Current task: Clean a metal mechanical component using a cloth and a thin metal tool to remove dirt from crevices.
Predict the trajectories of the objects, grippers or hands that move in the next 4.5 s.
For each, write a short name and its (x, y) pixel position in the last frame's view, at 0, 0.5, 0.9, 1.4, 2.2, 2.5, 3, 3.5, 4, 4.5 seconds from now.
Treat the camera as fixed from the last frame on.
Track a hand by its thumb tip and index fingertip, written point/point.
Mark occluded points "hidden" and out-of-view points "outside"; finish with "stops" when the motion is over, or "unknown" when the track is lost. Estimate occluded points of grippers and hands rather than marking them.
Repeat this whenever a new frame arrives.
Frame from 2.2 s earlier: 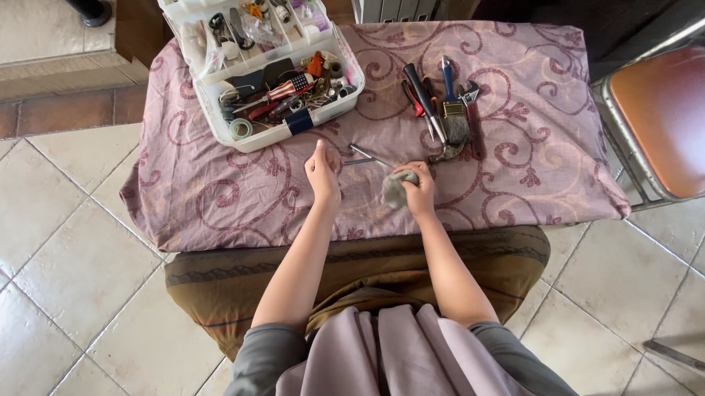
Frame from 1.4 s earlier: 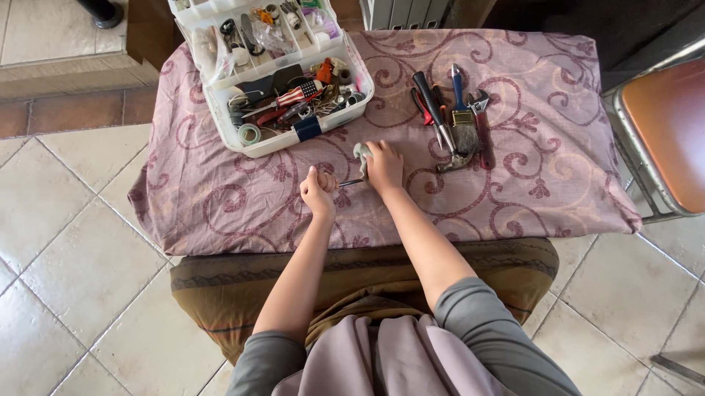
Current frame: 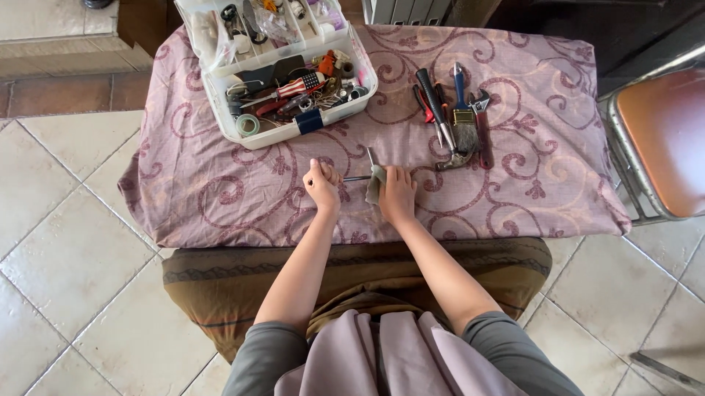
metal T-handle socket wrench: (351, 178) (350, 177) (357, 183) (371, 183) (378, 182) (377, 182) (377, 181) (374, 185) (374, 190) (375, 165)
small grey-green cloth: (376, 183) (353, 172) (387, 180) (395, 176) (371, 177) (402, 168) (401, 165) (401, 185) (392, 178) (427, 173)
left hand: (312, 159)/(323, 181) (323, 154)/(334, 160) (328, 167)/(336, 183) (357, 182)/(348, 186) (353, 189)/(349, 178) (357, 186)/(352, 180) (346, 195)/(362, 178) (352, 192)/(357, 178) (371, 193)/(362, 185) (369, 175)/(370, 181)
right hand: (382, 182)/(383, 169) (358, 178)/(356, 172) (394, 183)/(397, 170) (398, 172)/(405, 150) (362, 187)/(361, 172) (403, 170)/(405, 154) (401, 167)/(410, 155) (403, 186)/(413, 174) (389, 177)/(391, 168) (449, 166)/(456, 164)

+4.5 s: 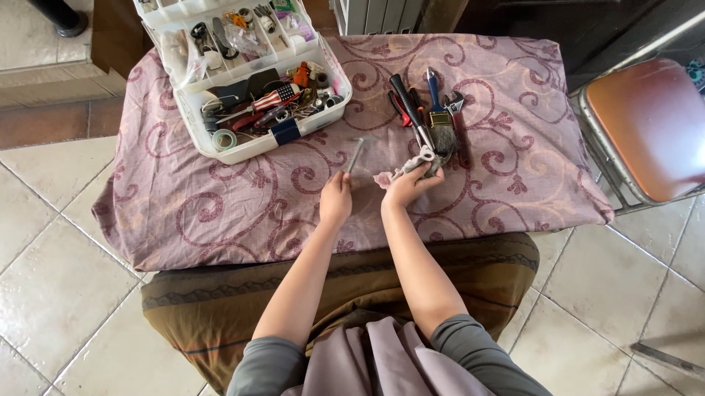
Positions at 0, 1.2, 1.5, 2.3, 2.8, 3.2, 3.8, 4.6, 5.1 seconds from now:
small grey-green cloth: (403, 171) (352, 191) (353, 164) (353, 184) (357, 178) (356, 182) (383, 170) (346, 165) (349, 166)
left hand: (346, 175)/(348, 182) (351, 176)/(350, 163) (351, 178)/(355, 169) (343, 173)/(348, 163) (347, 172)/(351, 163) (338, 168)/(341, 156) (326, 151)/(336, 157) (329, 168)/(331, 175) (328, 165)/(331, 177)
right hand: (423, 162)/(430, 161) (358, 185)/(362, 178) (355, 155)/(361, 153) (351, 180)/(358, 171) (354, 176)/(362, 168) (356, 189)/(357, 166) (386, 172)/(376, 158) (357, 165)/(366, 146) (352, 165)/(349, 159)

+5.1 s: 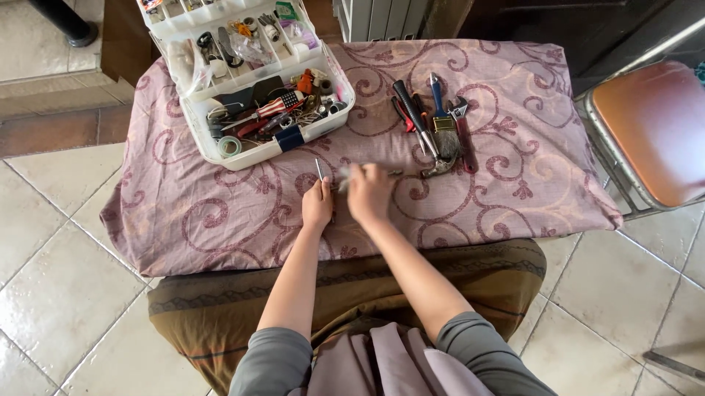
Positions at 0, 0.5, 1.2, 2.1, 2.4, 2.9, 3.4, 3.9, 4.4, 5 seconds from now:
small grey-green cloth: (347, 177) (377, 177) (362, 182) (371, 178) (372, 172) (383, 167) (361, 172) (349, 177) stops
left hand: (326, 176)/(329, 188) (330, 180)/(330, 196) (332, 179)/(335, 184) (337, 166)/(323, 161) (340, 175)/(342, 184) (334, 174)/(336, 184) stops
right hand: (350, 175)/(347, 170) (385, 171)/(385, 165) (364, 187)/(362, 173) (368, 191)/(369, 171) (373, 177)/(381, 162) (389, 161)/(393, 155) (365, 178)/(365, 165) (351, 182)/(350, 171) (359, 180)/(355, 173) (355, 174)/(350, 170)

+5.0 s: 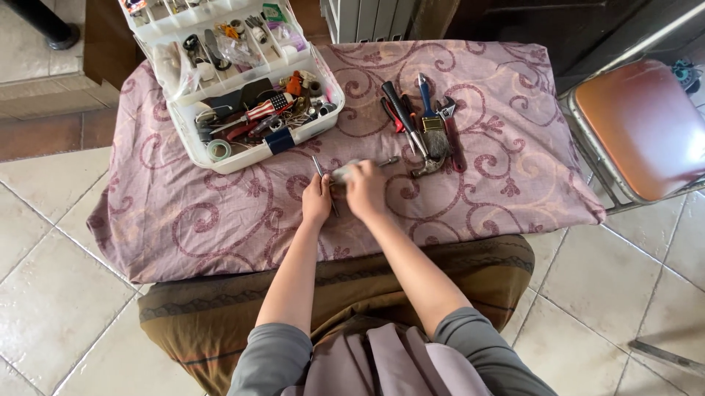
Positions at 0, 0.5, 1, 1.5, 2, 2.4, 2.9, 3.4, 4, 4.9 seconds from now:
small grey-green cloth: (344, 174) (372, 173) (373, 181) (365, 173) (377, 174) (345, 187) (337, 187) (365, 176) (366, 183) (380, 183)
left hand: (326, 174)/(326, 181) (335, 177)/(334, 176) (320, 183)/(328, 174) (329, 182)/(332, 193) (329, 185)/(334, 188) (332, 186)/(334, 187) (330, 185)/(329, 180) (339, 179)/(345, 172) (333, 188)/(331, 175) (329, 185)/(332, 187)
right hand: (346, 175)/(341, 170) (370, 175)/(374, 159) (374, 183)/(376, 169) (362, 175)/(371, 167) (381, 172)/(384, 163) (347, 192)/(348, 179) (339, 191)/(341, 183) (363, 173)/(366, 162) (370, 184)/(366, 173) (377, 167)/(392, 164)

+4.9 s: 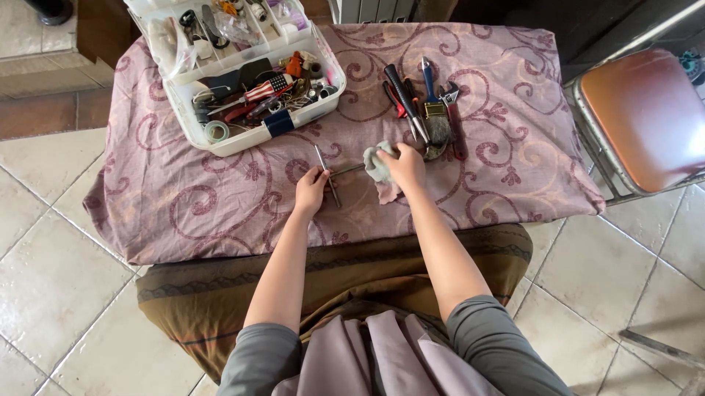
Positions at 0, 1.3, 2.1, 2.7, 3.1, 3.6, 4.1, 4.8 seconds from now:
small grey-green cloth: (380, 169) (345, 174) (331, 168) (338, 168) (362, 167) (373, 162) (370, 168) (381, 162)
left hand: (328, 170)/(331, 173) (331, 171)/(337, 171) (321, 167)/(326, 166) (326, 170)/(330, 168) (323, 165)/(328, 161) (327, 157)/(322, 152) (328, 168)/(327, 164) (325, 167)/(322, 163)
right hand: (377, 153)/(392, 150) (345, 163)/(350, 162) (333, 172)/(326, 155) (338, 174)/(336, 160) (366, 173)/(363, 158) (380, 168)/(374, 152) (369, 174)/(364, 160) (380, 168)/(379, 155)

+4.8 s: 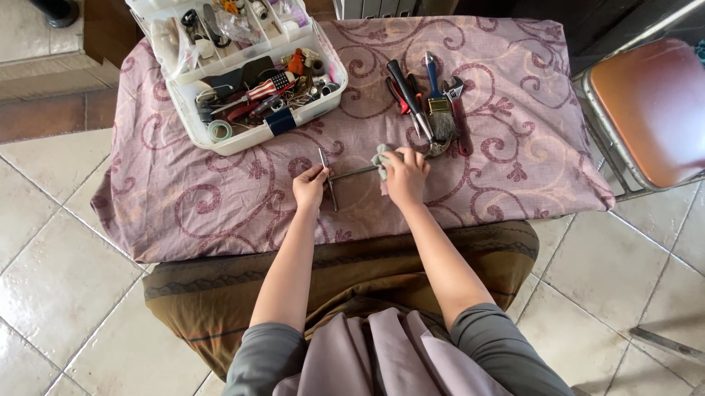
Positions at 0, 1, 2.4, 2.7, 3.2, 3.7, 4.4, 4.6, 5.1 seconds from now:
small grey-green cloth: (382, 162) (324, 167) (371, 158) (350, 153) (370, 163) (357, 169) (379, 165) (359, 168) (383, 162)
left hand: (326, 168)/(324, 163) (333, 181)/(331, 165) (331, 178)/(327, 165) (334, 173)/(335, 161) (327, 167)/(333, 156) (321, 177)/(320, 158) (326, 170)/(328, 166) stops
right hand: (382, 168)/(380, 155) (327, 169)/(330, 159) (373, 155)/(371, 151) (353, 153)/(353, 141) (372, 157)/(370, 147) (358, 173)/(354, 162) (385, 165)/(380, 157) (364, 166)/(360, 160) (390, 158)/(388, 150)

